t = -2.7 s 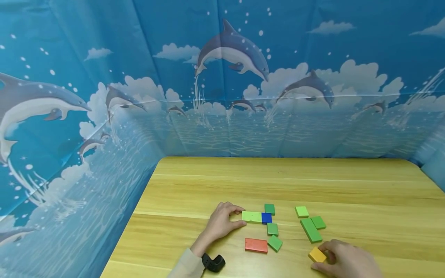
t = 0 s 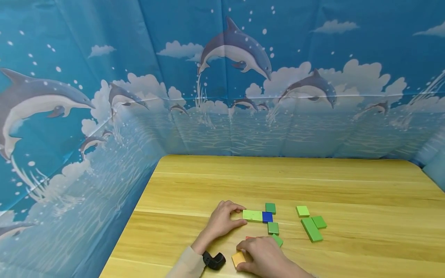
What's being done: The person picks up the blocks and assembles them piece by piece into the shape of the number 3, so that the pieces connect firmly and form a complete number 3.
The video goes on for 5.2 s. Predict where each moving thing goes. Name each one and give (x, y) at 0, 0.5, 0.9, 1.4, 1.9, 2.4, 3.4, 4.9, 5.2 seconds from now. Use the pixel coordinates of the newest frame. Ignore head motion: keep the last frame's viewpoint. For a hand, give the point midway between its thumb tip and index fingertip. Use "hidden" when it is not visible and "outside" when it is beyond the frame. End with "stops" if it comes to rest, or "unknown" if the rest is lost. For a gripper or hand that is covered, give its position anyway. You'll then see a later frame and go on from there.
yellow square block: (238, 259) (239, 259) (236, 252) (236, 247) (238, 245) (238, 243) stops
right hand: (243, 261) (245, 262) (245, 254) (246, 249) (247, 248) (247, 246) stops

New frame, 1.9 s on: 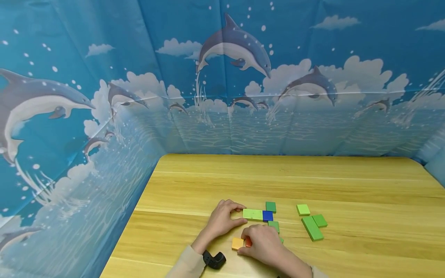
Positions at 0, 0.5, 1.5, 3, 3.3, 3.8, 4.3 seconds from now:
right hand: (247, 247) (247, 245) (249, 242) (251, 244) (250, 243) (250, 243) (273, 226)

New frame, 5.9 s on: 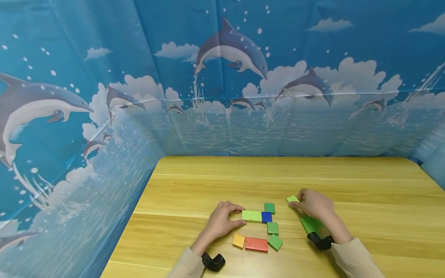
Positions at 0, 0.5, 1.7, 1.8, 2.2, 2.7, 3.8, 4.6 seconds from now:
light green square block: (293, 200) (281, 194) (270, 191) (269, 191) (268, 193) (268, 196) stops
right hand: (301, 205) (290, 196) (278, 192) (277, 192) (275, 193) stops

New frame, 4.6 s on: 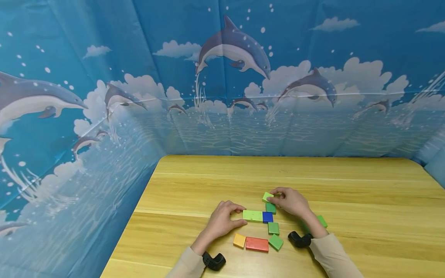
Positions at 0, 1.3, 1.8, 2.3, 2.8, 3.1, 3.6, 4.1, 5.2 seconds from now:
long green block: hidden (311, 228) (309, 228) (301, 219) (293, 201) (290, 193) (280, 184) (268, 181) (254, 187)
right hand: (275, 196) (321, 234) (318, 237) (310, 227) (302, 208) (300, 201) (291, 188) (278, 183) (265, 187)

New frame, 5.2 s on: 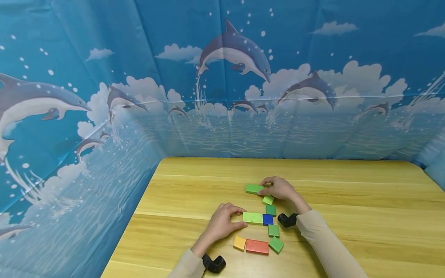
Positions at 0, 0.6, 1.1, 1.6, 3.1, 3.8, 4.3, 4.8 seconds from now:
right hand: (265, 189) (264, 191) (264, 193) (264, 194) (265, 195) (265, 193) (283, 184) (320, 218)

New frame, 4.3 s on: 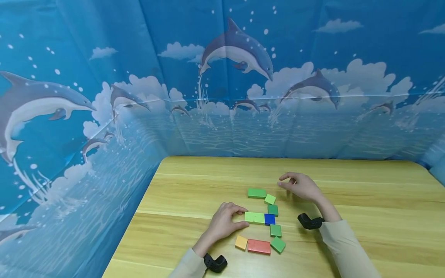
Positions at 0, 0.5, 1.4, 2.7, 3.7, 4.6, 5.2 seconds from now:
green square block: hidden (322, 225) (314, 218) (270, 183) (248, 182) (242, 187) (242, 190)
right hand: (285, 182) (323, 216) (323, 219) (279, 183) (256, 181) (250, 186) (249, 188)

